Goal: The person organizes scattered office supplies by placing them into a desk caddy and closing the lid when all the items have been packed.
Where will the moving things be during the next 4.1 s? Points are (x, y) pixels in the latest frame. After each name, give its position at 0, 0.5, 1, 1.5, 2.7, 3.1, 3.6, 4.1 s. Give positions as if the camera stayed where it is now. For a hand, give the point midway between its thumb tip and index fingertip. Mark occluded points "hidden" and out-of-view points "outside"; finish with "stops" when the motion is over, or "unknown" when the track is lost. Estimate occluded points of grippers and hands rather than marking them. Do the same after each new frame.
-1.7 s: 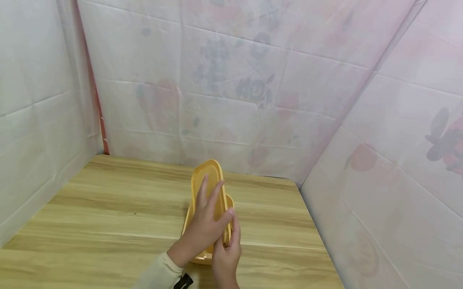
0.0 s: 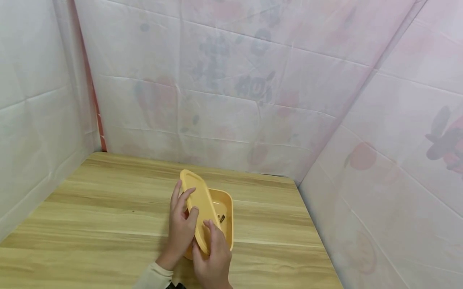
yellow plastic lid: (200, 210) (197, 213) (197, 217) (200, 222) (210, 221) stops
left hand: (199, 200) (189, 201) (184, 205) (186, 208) (202, 205) (202, 206) (200, 206) (198, 208)
right hand: (205, 235) (215, 232) (233, 219) (232, 221) (237, 220) (235, 220) (232, 221) (231, 223)

